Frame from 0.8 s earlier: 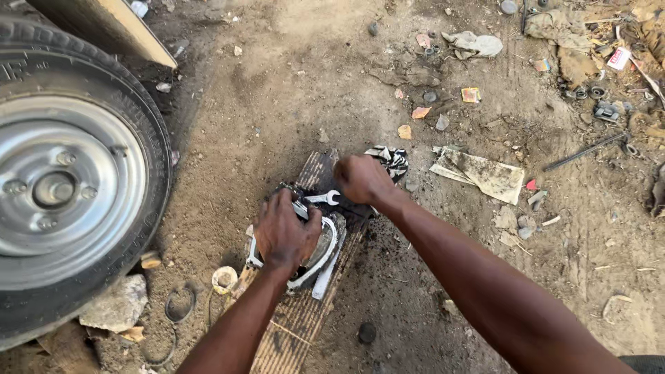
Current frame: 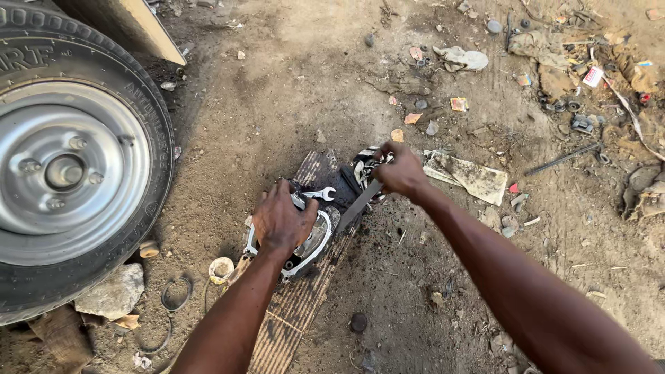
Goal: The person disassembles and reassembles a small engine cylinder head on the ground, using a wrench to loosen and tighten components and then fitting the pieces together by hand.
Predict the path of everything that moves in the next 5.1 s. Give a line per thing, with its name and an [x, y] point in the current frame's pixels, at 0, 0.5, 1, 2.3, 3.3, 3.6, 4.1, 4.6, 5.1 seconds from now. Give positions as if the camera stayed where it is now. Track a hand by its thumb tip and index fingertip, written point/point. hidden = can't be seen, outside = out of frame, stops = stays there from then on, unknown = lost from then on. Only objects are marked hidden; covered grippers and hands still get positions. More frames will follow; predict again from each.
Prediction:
flat metal scraper blade: [359, 205] [354, 214] [342, 228] [341, 228] [339, 214] [332, 221] [329, 215] stops
right hand: [382, 176]/[375, 166] [374, 220]/[355, 203] [362, 241]/[350, 233] [355, 235]/[345, 241] [351, 221]/[346, 219] [345, 226]/[342, 228] [341, 222]/[340, 231] [341, 214]/[339, 224] [341, 215]/[341, 226]

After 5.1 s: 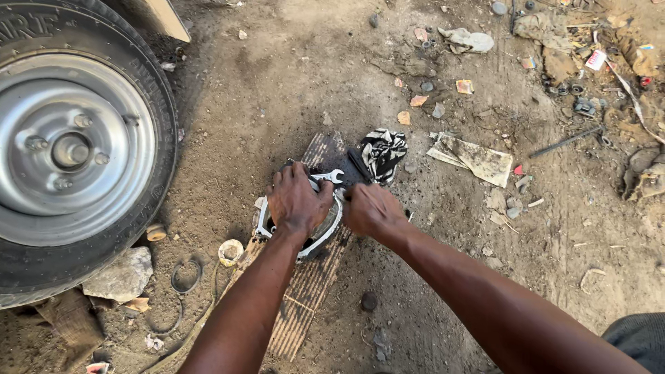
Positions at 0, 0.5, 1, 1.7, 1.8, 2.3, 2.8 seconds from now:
flat metal scraper blade: [342, 194] hidden hidden [342, 201] [342, 200] [343, 197] [375, 188]
left hand: [326, 183]/[303, 175] [325, 185]/[302, 177] [328, 187]/[304, 178] [324, 184]/[300, 175] [326, 185]/[302, 177] [327, 183]/[300, 174] [328, 215]/[296, 161]
right hand: [351, 200]/[349, 211] [356, 201]/[356, 214] [351, 201]/[352, 209] [353, 209]/[346, 212] [353, 206]/[351, 211] [352, 207]/[348, 208] [370, 198]/[375, 178]

